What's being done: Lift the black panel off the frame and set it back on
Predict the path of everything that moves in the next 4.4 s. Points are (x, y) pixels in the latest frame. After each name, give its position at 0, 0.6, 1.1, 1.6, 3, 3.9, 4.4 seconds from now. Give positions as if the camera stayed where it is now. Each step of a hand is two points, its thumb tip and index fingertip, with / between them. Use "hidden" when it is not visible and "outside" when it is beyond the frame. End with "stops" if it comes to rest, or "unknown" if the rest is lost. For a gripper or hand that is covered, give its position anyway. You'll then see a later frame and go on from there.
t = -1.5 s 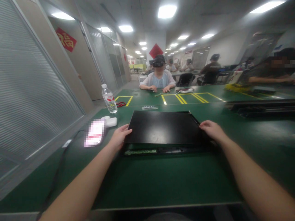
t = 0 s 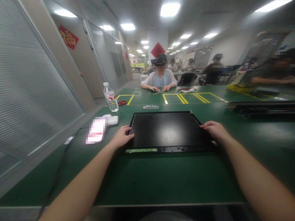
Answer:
left hand: (134, 135)/(133, 131) (135, 135)/(133, 130) (135, 145)/(139, 136) (134, 147)/(139, 138) (131, 133)/(130, 128) (128, 134)/(127, 137) (127, 132)/(124, 134)

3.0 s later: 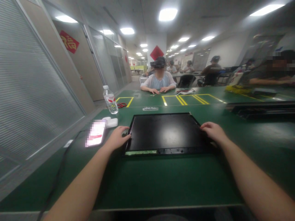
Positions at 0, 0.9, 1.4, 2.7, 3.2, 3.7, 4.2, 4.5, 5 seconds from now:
black flat panel: (165, 131) (165, 131) (165, 130) (164, 128) (165, 128) (164, 130) (164, 130) (164, 129) (164, 124)
left hand: (131, 136)/(130, 130) (128, 136)/(127, 139) (127, 134)/(124, 136) (132, 131)/(130, 126) (132, 132)/(132, 129) (129, 133)/(129, 134) (135, 134)/(131, 134) (136, 133)/(130, 135) (134, 127)/(131, 129)

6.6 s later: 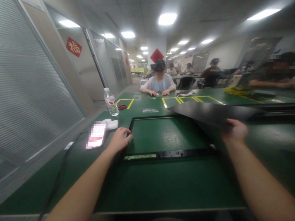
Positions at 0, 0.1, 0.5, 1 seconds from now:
black flat panel: (215, 114) (220, 114) (227, 117) hidden
right hand: (227, 120)/(232, 120) (228, 121)/(234, 120) (232, 123)/(239, 123) unknown

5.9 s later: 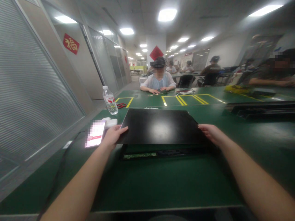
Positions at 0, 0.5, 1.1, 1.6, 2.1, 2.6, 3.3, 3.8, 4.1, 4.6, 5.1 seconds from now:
left hand: (130, 129)/(127, 127) (130, 129)/(127, 128) (130, 130)/(127, 128) (132, 131)/(129, 129) (133, 131)/(130, 130) (135, 131)/(132, 131) (135, 132)/(133, 131) (132, 134)/(133, 129) stops
right hand: (198, 128)/(197, 127) (198, 127)/(200, 123) (200, 126)/(202, 121) (202, 126)/(202, 122) (202, 126)/(204, 124) (202, 126)/(204, 124) (203, 127)/(204, 125) stops

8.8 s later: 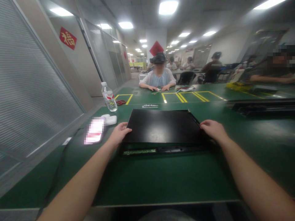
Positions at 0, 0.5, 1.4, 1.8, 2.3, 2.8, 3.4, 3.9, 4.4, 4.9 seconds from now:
left hand: (132, 131)/(130, 125) (133, 131)/(131, 126) (133, 132)/(132, 132) (131, 134)/(131, 134) (132, 134)/(130, 133) (132, 134)/(130, 133) (136, 140)/(137, 133) (136, 146)/(138, 137) (135, 148)/(139, 138) (133, 149)/(138, 139)

